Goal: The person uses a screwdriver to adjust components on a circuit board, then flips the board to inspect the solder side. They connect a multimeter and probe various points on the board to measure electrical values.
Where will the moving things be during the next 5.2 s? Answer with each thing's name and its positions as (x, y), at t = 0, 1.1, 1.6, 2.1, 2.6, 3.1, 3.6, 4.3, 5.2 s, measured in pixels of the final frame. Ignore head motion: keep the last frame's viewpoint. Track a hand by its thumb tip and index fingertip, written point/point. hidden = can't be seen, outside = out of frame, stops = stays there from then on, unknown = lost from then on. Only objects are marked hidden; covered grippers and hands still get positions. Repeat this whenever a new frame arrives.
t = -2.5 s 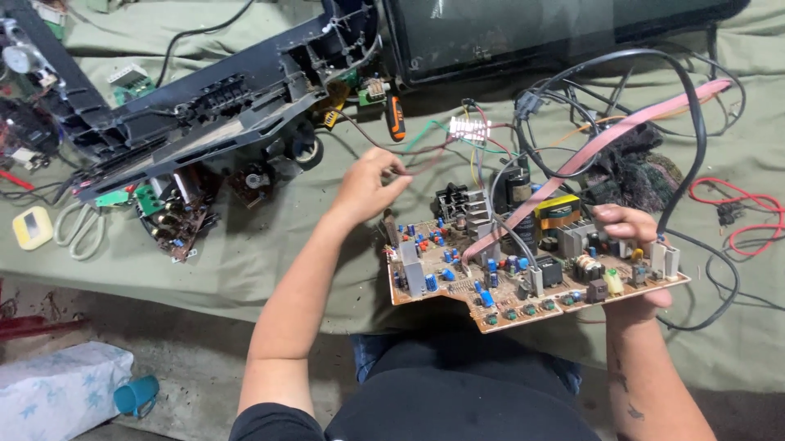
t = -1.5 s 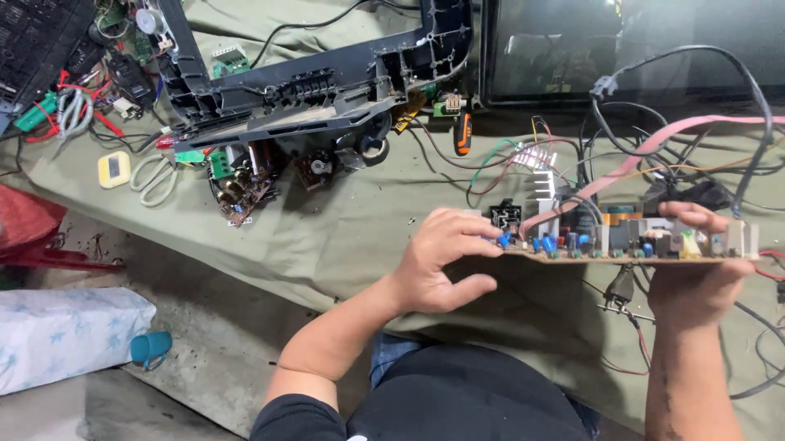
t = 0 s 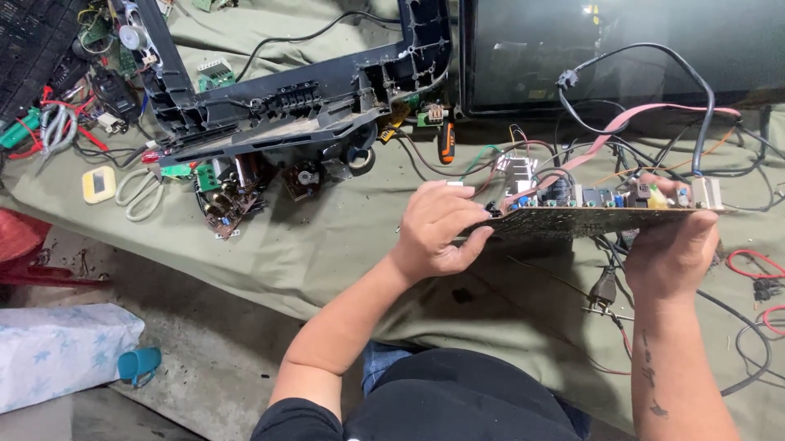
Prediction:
large green and brown circuit board: (577, 218) (566, 197) (572, 200) (575, 199) (560, 193) (553, 197) stops
left hand: (490, 226)/(483, 218) (492, 192)/(489, 193) (495, 191)/(492, 193) (493, 193)/(490, 194) (493, 183)/(494, 188) (484, 193)/(476, 169) (457, 220)/(432, 184) (422, 208)/(418, 177) (415, 239)/(413, 223)
right hand: (709, 221)/(669, 190) outside (777, 304)/(778, 294) (764, 300)/(764, 289) outside outside outside (642, 265)/(651, 252) (548, 345)/(577, 313)

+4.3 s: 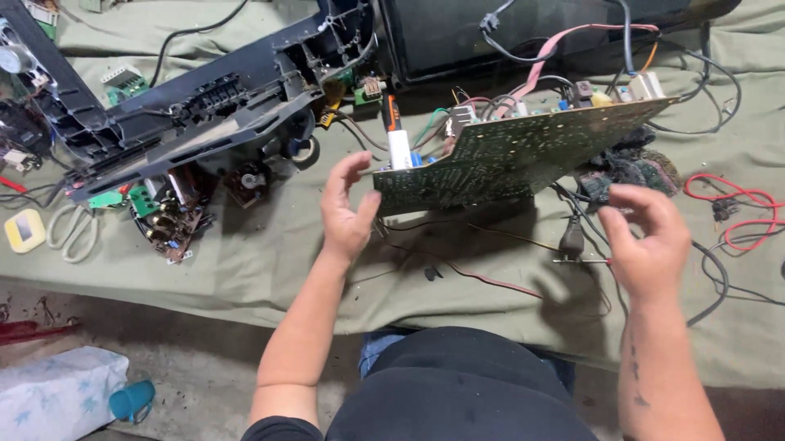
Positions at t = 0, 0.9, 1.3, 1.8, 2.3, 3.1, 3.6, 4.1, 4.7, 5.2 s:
left hand: (375, 191)/(364, 158) (378, 224)/(374, 207) (378, 224)/(373, 205) (341, 217)/(346, 203) (342, 208)/(347, 199) (343, 211)/(345, 199) (345, 208)/(348, 200) (347, 207)/(351, 200) (339, 205)/(345, 198) (379, 180)/(383, 136)
right hand: (608, 207)/(615, 192) (531, 301)/(553, 265) (527, 300)/(549, 266) (538, 301)/(561, 268) (550, 298)/(568, 268) (551, 289)/(573, 264) (545, 289)/(575, 265) (544, 290)/(572, 267) (558, 276)/(578, 260) (601, 233)/(606, 226)

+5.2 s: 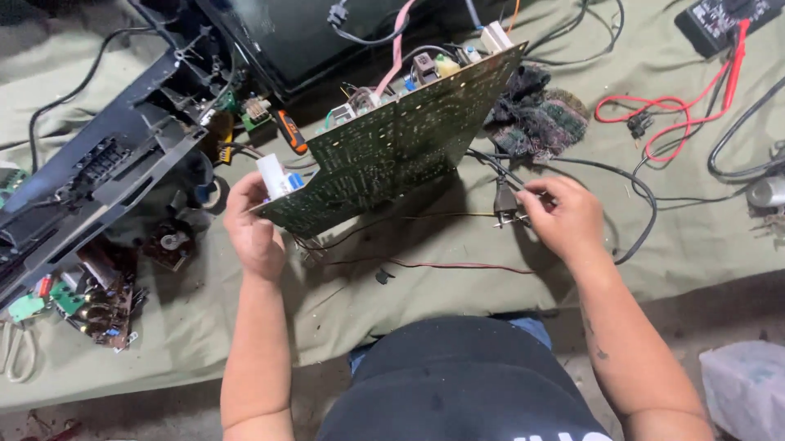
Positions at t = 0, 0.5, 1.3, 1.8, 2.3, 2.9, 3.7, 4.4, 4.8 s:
large green and brown circuit board: (392, 147) (395, 155) (391, 152) (346, 129) (336, 129) (359, 134) (351, 134) stops
clear and red handled screwdriver: (525, 216) (540, 211) (535, 195) (407, 118) (365, 140) (370, 156) (383, 167) (380, 174) (377, 173)
left hand: (265, 225)/(265, 172) (279, 217)/(283, 167) (320, 213)/(284, 166) (231, 111)/(253, 88) (228, 113)/(228, 66) (274, 144)/(260, 104) (245, 151)/(248, 99) (243, 149)/(243, 94) (250, 152)/(249, 99)
right hand: (524, 194)/(526, 186) (553, 210)/(548, 205) (541, 204)/(547, 187) (424, 123)/(395, 123) (334, 153)/(333, 151) (345, 170)/(344, 169) (353, 174)/(356, 176) (344, 178)/(352, 184) (345, 181)/(347, 181)

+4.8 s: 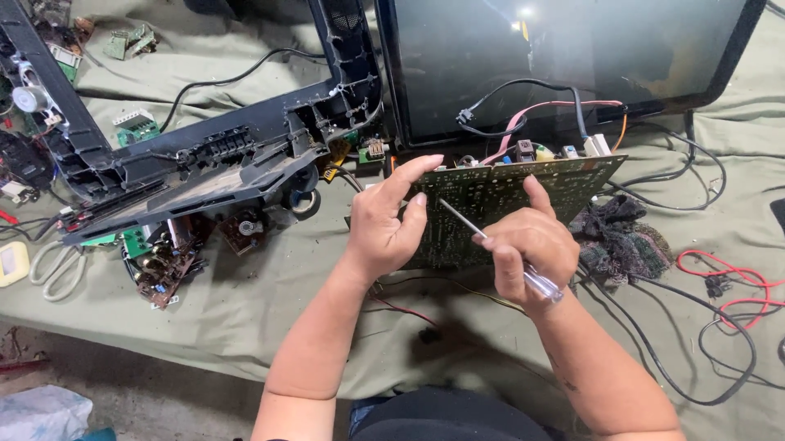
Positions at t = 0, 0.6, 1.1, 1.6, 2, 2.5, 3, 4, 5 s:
large green and brown circuit board: (491, 208) (491, 208) (491, 208) (489, 205) (488, 195) (486, 191) (478, 188) stops
clear and red handled screwdriver: (498, 247) (501, 249) (503, 252) (497, 254) (491, 254) (476, 256) (465, 251) (463, 243) (501, 330)
left hand: (419, 196)/(443, 158) (418, 197)/(441, 162) (417, 196)/(439, 160) (418, 191)/(438, 154) (436, 175)/(431, 123) (408, 187)/(370, 146) (369, 202)/(371, 191) (389, 220)/(347, 199) (439, 203)/(398, 155)
right hand: (499, 251)/(485, 248) (504, 251)/(488, 251) (505, 257)/(489, 254) (491, 268)/(483, 254) (470, 268)/(476, 248) (460, 281)/(459, 246) (450, 272)/(446, 244) (445, 262)/(441, 241) (513, 337)/(498, 328)

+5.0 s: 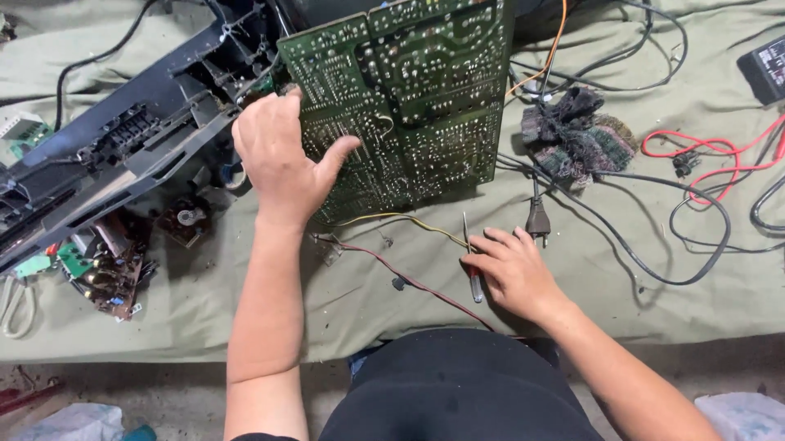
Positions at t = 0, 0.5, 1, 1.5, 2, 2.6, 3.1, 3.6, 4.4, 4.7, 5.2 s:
large green and brown circuit board: (395, 110) (395, 119) (402, 123) (407, 126) (410, 119) (411, 111) (408, 111) (417, 110) stops
clear and red handled screwdriver: (471, 261) (471, 261) (463, 260) (487, 254) (440, 213) (364, 189) (369, 183) (370, 185) (365, 191) (364, 198) (362, 198)
left hand: (359, 143)/(297, 97) (344, 128)/(299, 115) unknown
right hand: (483, 265)/(467, 260) (521, 233)/(531, 210) (469, 283)/(466, 251) (489, 267)/(489, 252) (448, 225)/(437, 210) (378, 197)/(360, 189) (382, 195)/(367, 185) (380, 198)/(363, 185) (376, 202)/(360, 193) (373, 208)/(358, 199) (370, 209)/(356, 201)

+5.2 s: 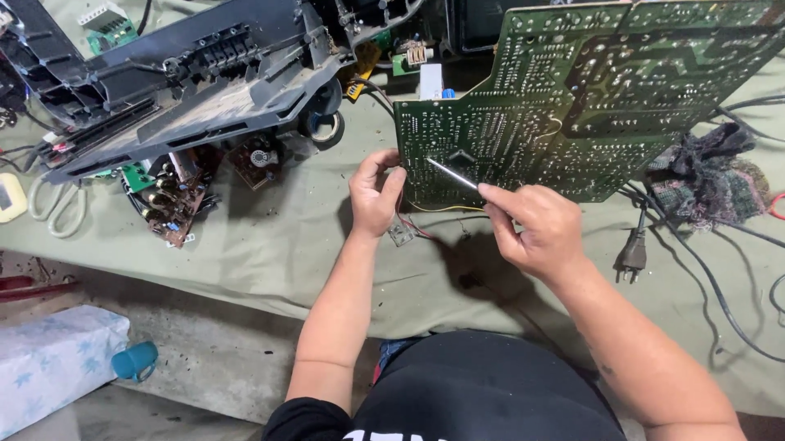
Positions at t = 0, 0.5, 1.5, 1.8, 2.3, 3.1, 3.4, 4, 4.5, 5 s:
clear and red handled screwdriver: (482, 190) (474, 197) (477, 195) (479, 195) (489, 202) (559, 272) stops
left hand: (405, 168)/(400, 153) (406, 169)/(401, 153) (406, 169)/(402, 155) (407, 170)/(402, 154) (407, 169)/(398, 151) (420, 138)/(400, 115) (410, 134)/(398, 122) (431, 182)/(361, 145) (391, 171)/(375, 140) (387, 179)/(376, 157)
right hand: (491, 204)/(479, 193) (486, 207)/(474, 197) (486, 208)/(473, 196) (489, 209)/(478, 199) (504, 215)/(495, 206) (583, 264)/(585, 257) (634, 222)/(648, 205) (632, 279)/(655, 260) outside outside

